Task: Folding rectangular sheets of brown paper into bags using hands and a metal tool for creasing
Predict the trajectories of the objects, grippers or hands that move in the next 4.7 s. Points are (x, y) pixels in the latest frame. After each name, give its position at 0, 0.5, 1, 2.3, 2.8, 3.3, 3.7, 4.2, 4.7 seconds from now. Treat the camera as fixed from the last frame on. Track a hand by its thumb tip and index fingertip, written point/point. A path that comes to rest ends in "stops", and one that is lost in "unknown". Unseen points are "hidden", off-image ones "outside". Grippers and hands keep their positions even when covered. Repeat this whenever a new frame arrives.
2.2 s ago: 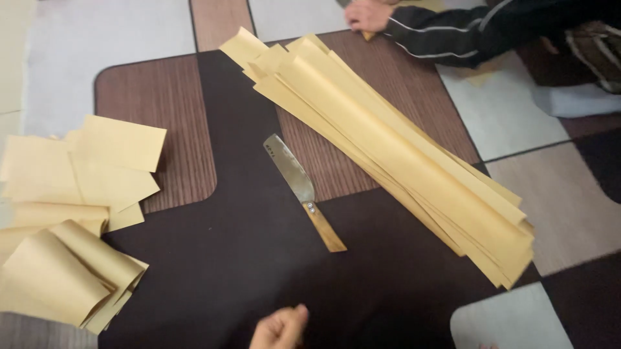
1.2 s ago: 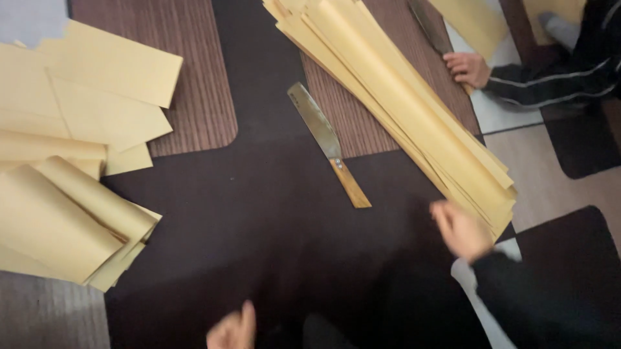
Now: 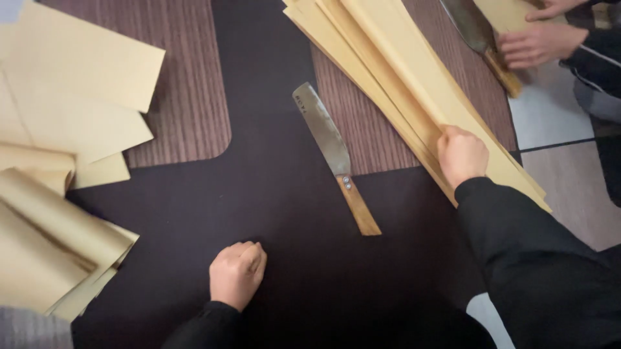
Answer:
brown paper strip: (417, 78) (285, 270) (238, 305) (265, 269) (262, 271) (259, 278) stops
left hand: (257, 246)/(250, 269) (218, 316)/(216, 255) (171, 343)/outside (166, 347)/(177, 298) (170, 328)/(183, 288) (266, 322)/(244, 288) (266, 319)/(244, 286) (268, 315)/(244, 283) (270, 315)/(247, 283)
right hand: (444, 139)/(441, 132) (324, 263)/(306, 246) outside/(238, 319) (324, 218)/(324, 199) (319, 222)/(327, 197) (316, 223)/(329, 199) (319, 219)/(333, 196) (319, 217)/(328, 208) (324, 215)/(327, 208)

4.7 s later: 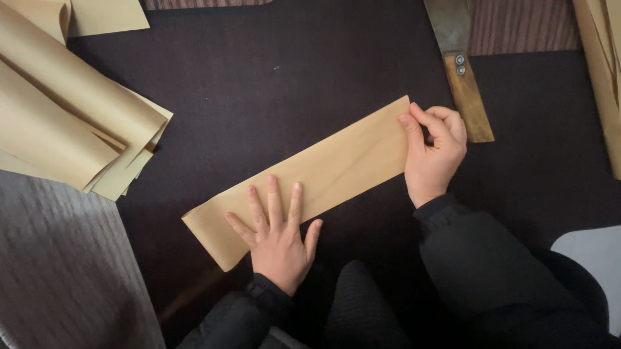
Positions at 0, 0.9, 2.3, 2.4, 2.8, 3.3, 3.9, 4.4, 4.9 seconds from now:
wooden-handled metal knife: (455, 44) (455, 44) (455, 44) (455, 44) (455, 44) (455, 44) (455, 44) (449, 51) (436, 127)
brown paper strip: (306, 180) (304, 184) (301, 185) (303, 184) (306, 182) (269, 293) (289, 161) (278, 152) (275, 144)
left hand: (321, 220)/(298, 184) (346, 209)/(325, 170) (248, 229)/(182, 213) (238, 231)/(173, 216) (222, 236)/(190, 226) (64, 311)/(90, 294) (260, 178)/(257, 187) (260, 170)/(275, 167) (253, 160)/(268, 163)
right hand: (404, 114)/(412, 105) (404, 112)/(410, 110) (401, 114)/(407, 114) (400, 112)/(407, 113) (405, 116)/(413, 106) (312, 300)/(333, 203) (388, 140)/(380, 126) (438, 102)/(466, 64) (440, 172)/(463, 139)

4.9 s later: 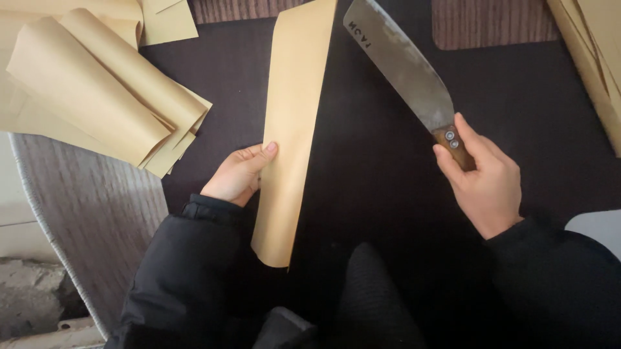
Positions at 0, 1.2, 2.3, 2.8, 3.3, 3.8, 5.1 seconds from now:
wooden-handled metal knife: (430, 102) (424, 103) (402, 135) (387, 109) (387, 103) (387, 104) (453, 78)
brown paper strip: (293, 134) (299, 134) (308, 145) (318, 157) (326, 150) (327, 150) (279, 134)
left hand: (274, 147)/(287, 152) (279, 148)/(291, 151) (292, 148)/(294, 157) (290, 158)/(294, 166) (288, 166)/(295, 172) (288, 167)/(295, 171) (242, 160)/(239, 170)
right hand: (441, 149)/(458, 117) (433, 149)/(453, 118) (410, 172)/(424, 140) (398, 136)/(408, 116) (397, 130)/(409, 113) (397, 132)/(410, 114) (448, 123)/(477, 98)

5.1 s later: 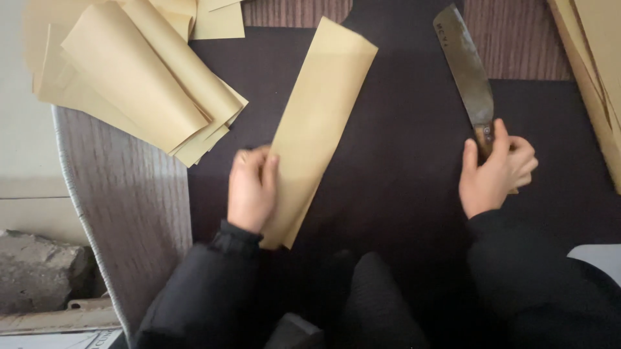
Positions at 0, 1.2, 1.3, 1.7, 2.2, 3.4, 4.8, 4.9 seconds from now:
brown paper strip: (310, 136) (320, 92) (321, 85) (369, 150) (398, 164) (392, 103) (415, 216) (419, 220)
left hand: (272, 157)/(268, 166) (289, 146)/(285, 115) (282, 137)/(286, 113) (354, 167)/(354, 156) (360, 165)/(369, 149) (368, 148)/(363, 151) (420, 188)/(410, 183) (428, 194)/(418, 188)
right hand: (467, 143)/(497, 123) (387, 215)/(378, 209) (391, 210)/(382, 204) (439, 162)/(436, 139) (424, 180)/(409, 167) (404, 132)/(426, 128) (438, 177)/(441, 165) (448, 180)/(449, 172)

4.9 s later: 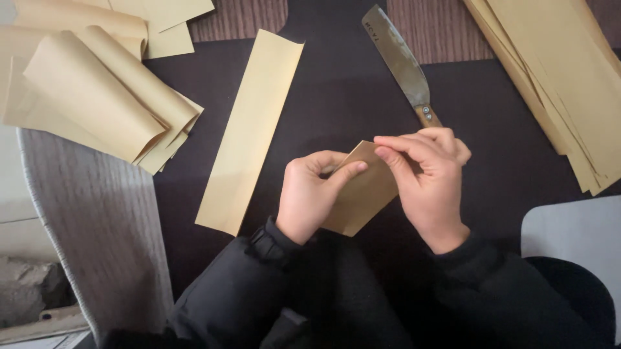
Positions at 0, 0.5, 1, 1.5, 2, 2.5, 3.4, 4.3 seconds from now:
wooden-handled metal knife: (417, 91) (417, 91) (417, 91) (417, 91) (417, 91) (417, 91) (417, 91) (415, 135)
brown paper strip: (361, 190) (348, 171) (329, 146) (326, 151) (330, 149) (328, 147) (318, 143) (304, 146)
left hand: (367, 165)/(360, 162) (334, 160)/(320, 158) (315, 129)/(311, 110) (360, 156)/(363, 123) (327, 158)/(309, 123) (311, 153)/(288, 121) (324, 152)/(323, 148) (301, 161)/(309, 156)
right hand: (377, 147)/(376, 140) (386, 131)/(386, 132) (374, 132)/(375, 132) (373, 134)/(375, 135) (377, 134)/(378, 134) (377, 132)/(378, 132) (369, 173)/(365, 173) (430, 174)/(446, 152)

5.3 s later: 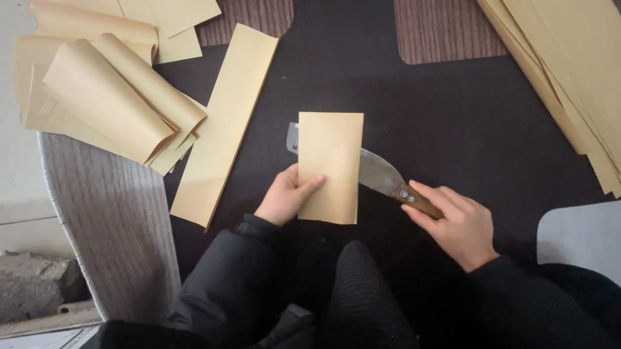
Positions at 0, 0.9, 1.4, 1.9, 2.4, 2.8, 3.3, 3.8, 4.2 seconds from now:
wooden-handled metal knife: (384, 178) (429, 110) (419, 121) stops
brown paper strip: (330, 167) (312, 164) (74, 71) (135, 46) stops
brown paper strip: (225, 126) (225, 126) (225, 126) (227, 122) (332, 152) (337, 153) (340, 147) (340, 127) (340, 131)
left hand: (327, 173)/(322, 171) (288, 177)/(298, 186) (66, 123)/(29, 134) (247, 159)/(233, 150) (338, 193)/(339, 184) (295, 175)/(314, 155) (316, 178)/(313, 174) (323, 159)/(310, 163) (322, 160)/(310, 162)
right hand: (414, 205)/(414, 193) (442, 150)/(456, 129) (404, 187)/(440, 165) (391, 200)/(400, 177) (346, 190)/(334, 173) (361, 165)/(351, 153) (354, 192)/(352, 173) (355, 174)/(354, 179) (357, 130)/(361, 129)

